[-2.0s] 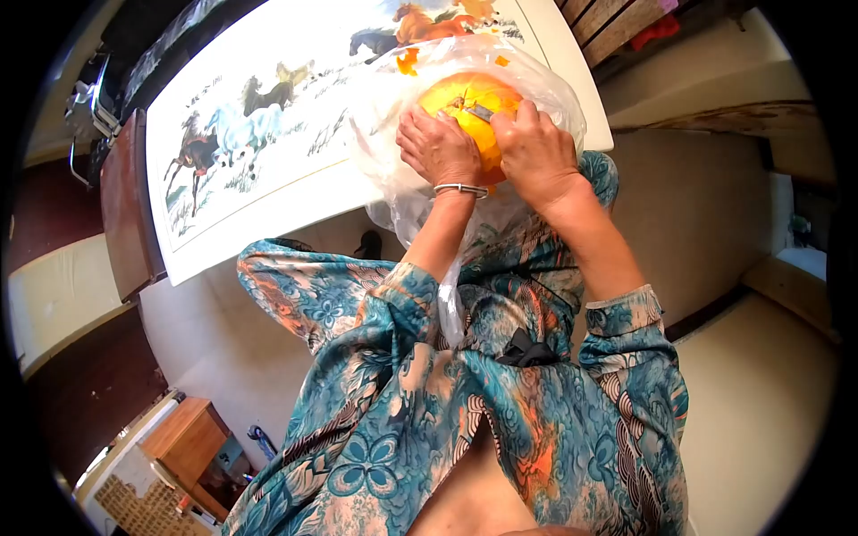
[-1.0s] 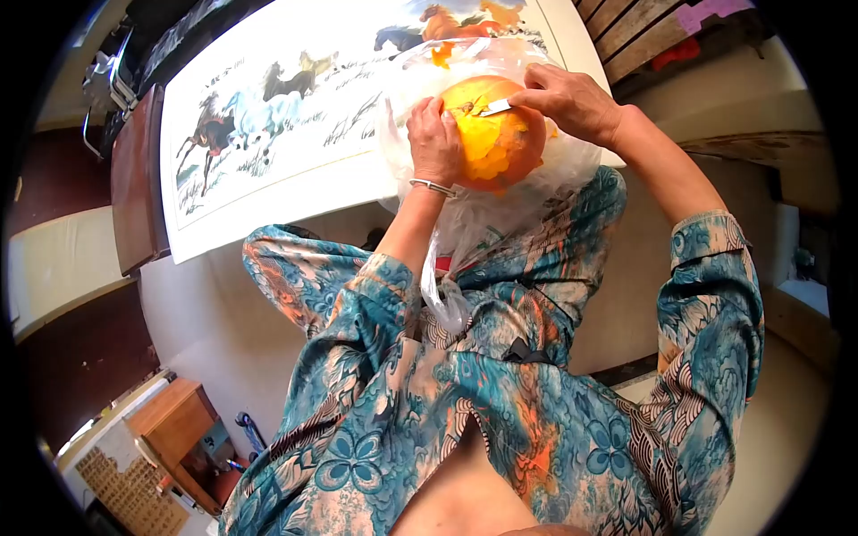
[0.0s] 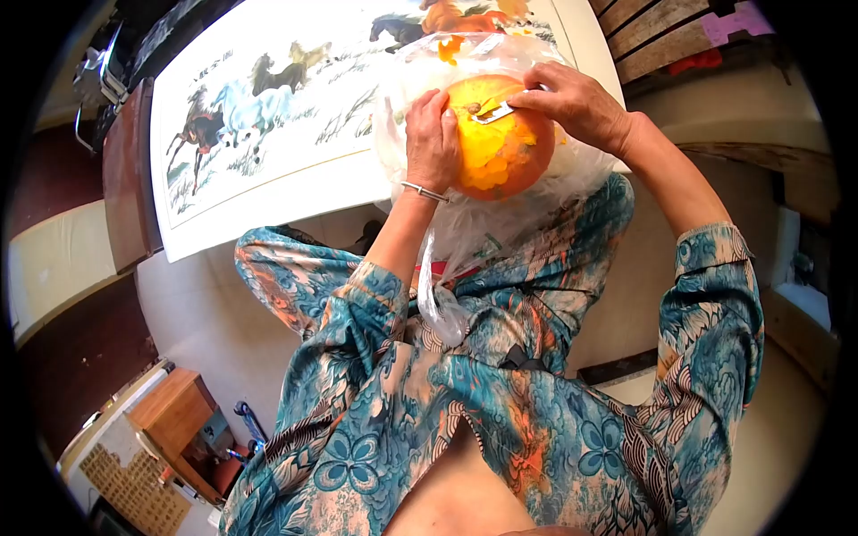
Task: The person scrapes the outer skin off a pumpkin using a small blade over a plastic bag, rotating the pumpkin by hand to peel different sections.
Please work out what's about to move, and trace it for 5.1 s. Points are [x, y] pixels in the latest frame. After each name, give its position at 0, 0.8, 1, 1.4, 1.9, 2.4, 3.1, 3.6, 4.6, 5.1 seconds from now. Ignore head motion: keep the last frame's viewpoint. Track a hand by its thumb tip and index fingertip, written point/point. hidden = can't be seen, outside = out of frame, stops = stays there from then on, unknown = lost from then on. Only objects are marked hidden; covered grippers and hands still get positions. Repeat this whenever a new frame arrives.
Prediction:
small metal blade: [497, 113] [503, 85] [511, 79] [538, 103] [553, 113] [551, 112] [600, 72] [568, 112] [581, 88] [572, 85]
clear plastic bag: [487, 177] [487, 177] [487, 177] [487, 177] [490, 172] [490, 163] [499, 171] [494, 163] [499, 161] [520, 145]
left hand: [447, 114]/[446, 96] [454, 109]/[453, 92] [460, 110]/[457, 93] [479, 103]/[471, 96] [430, 101]/[425, 103] [423, 22]/[421, 26] [377, 10]/[378, 8] [422, 32]/[421, 24] [416, 3]/outside outside
right hand: [535, 105]/[510, 101] [528, 92]/[511, 87] [539, 89]/[518, 75] [560, 124]/[547, 106] [576, 137]/[568, 120] [577, 138]/[569, 120] [621, 93]/[616, 70] [579, 132]/[576, 110] [605, 117]/[597, 91] [595, 119]/[587, 106]

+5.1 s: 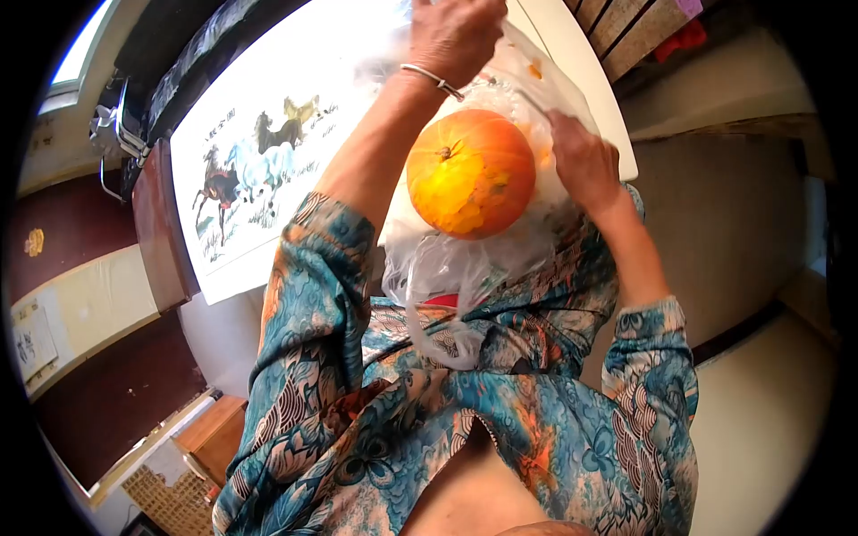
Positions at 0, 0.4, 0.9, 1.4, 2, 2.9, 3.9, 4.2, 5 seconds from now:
orange pumpkin: [471, 173] [471, 173] [471, 173] [471, 173] [471, 173] [462, 183] [457, 184] [460, 178] [465, 172]
small metal blade: [535, 105] [548, 112] [569, 79] [635, 60] [616, 92] [514, 163] [490, 179] [480, 210] [478, 181]
clear plastic bag: [479, 185] [487, 185] [497, 184] [517, 177] [501, 185] [468, 208] stops
left hand: [490, 24]/[493, 12] [457, 30]/[457, 23] [486, 16]/[493, 13] [535, 74]/[571, 59] [458, 101]/[474, 87] [428, 150]/[436, 137] [440, 133]/[448, 113] [441, 128]/[446, 108] [436, 129]/[436, 115]
right hand: [562, 134]/[553, 123] [578, 132]/[573, 126] [586, 99]/[585, 78] [639, 92]/[640, 72] [646, 125]/[641, 101] [534, 194]/[528, 169] [524, 215]/[512, 193] [523, 228]/[504, 209] [525, 201]/[502, 180]

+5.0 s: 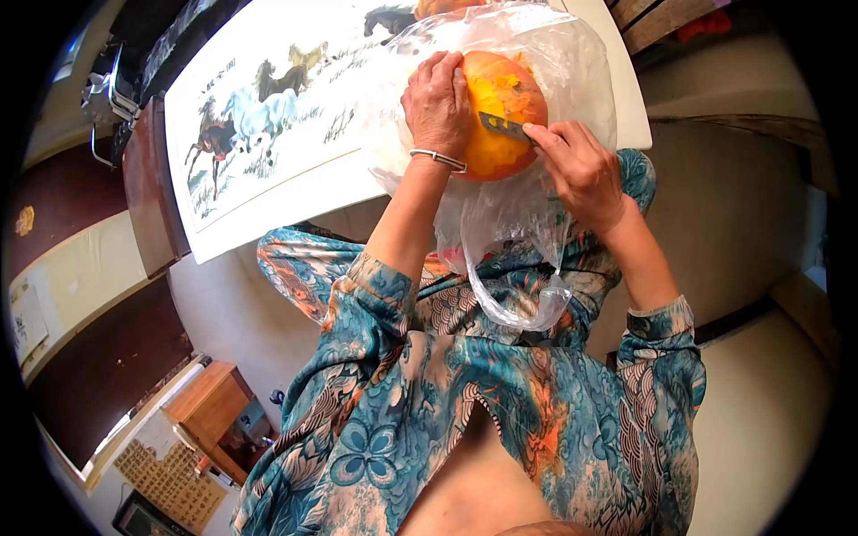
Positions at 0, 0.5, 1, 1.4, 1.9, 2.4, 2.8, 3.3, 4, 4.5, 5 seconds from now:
small metal blade: [504, 126] [511, 145] [509, 124] [511, 140] [508, 134] [503, 117] [514, 102] [513, 126] [513, 118] [510, 123] [507, 112]
right hand: [552, 152]/[531, 126] [556, 170]/[537, 144] [558, 145]/[536, 122] [560, 162]/[538, 138] [560, 154]/[535, 133] [555, 137]/[530, 115] [561, 123]/[538, 101] [558, 143]/[538, 124] [565, 133]/[538, 114] [564, 137]/[537, 119] [561, 128]/[532, 109]

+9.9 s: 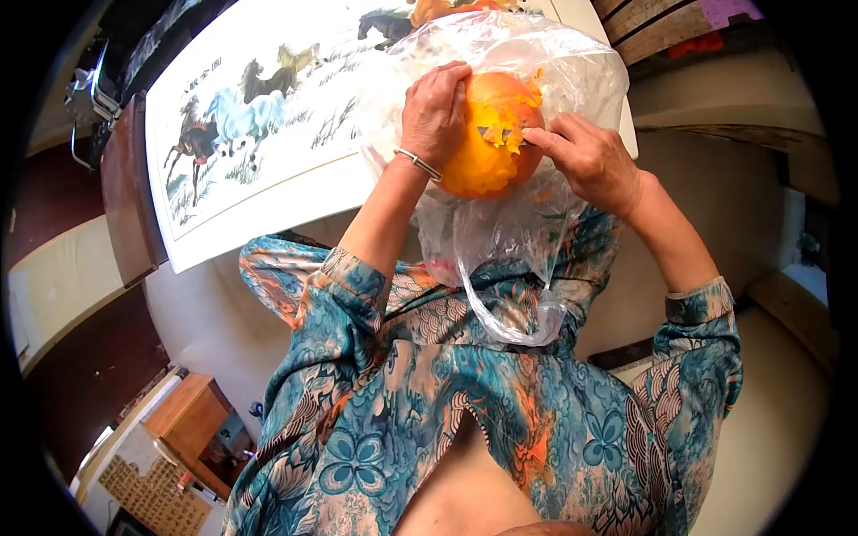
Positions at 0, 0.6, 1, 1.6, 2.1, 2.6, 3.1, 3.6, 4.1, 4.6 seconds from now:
small metal blade: [503, 135] [508, 115] [509, 137] [498, 124] [497, 119] [502, 107] [505, 134] [506, 144] [499, 147] [519, 126]
left hand: [459, 82]/[465, 71] [441, 103]/[431, 84] [451, 109]/[438, 89] unknown
right hand: [559, 150]/[530, 132] [552, 140]/[530, 119] [560, 153]/[535, 135] [554, 138]/[525, 119] [550, 139]/[525, 121] [554, 128]/[528, 112] [560, 147]/[531, 131] [561, 158]/[533, 142] [552, 169]/[523, 146] [560, 149]/[535, 126]

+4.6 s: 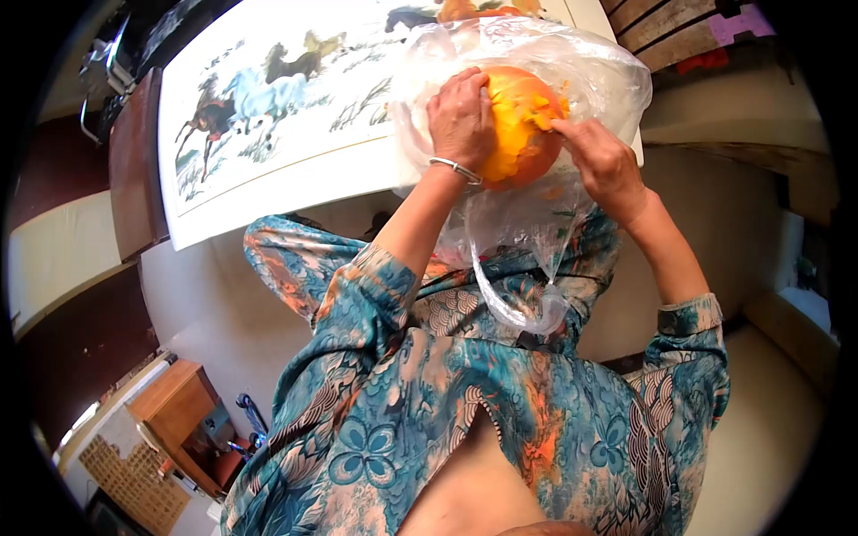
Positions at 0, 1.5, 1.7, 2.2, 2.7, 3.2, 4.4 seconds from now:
orange pumpkin: [505, 127] [492, 123] stops
small metal blade: [542, 122] [541, 138] [532, 135] [539, 151] [541, 104] [530, 124] [511, 126]
clear plastic bag: [516, 154] [500, 136] [499, 139] [502, 148] stops
left hand: [485, 92]/[485, 81] [438, 176]/[436, 160] [450, 181]/[451, 166] [452, 177]/[459, 157] [466, 110]/[459, 89] [474, 119]/[457, 98] [475, 88]/[473, 73]
right hand: [579, 147]/[557, 123] [556, 147]/[550, 138] [547, 149]/[544, 141] [553, 161]/[552, 145] [564, 122]/[557, 100] [558, 157]/[548, 129] [554, 158]/[533, 126]

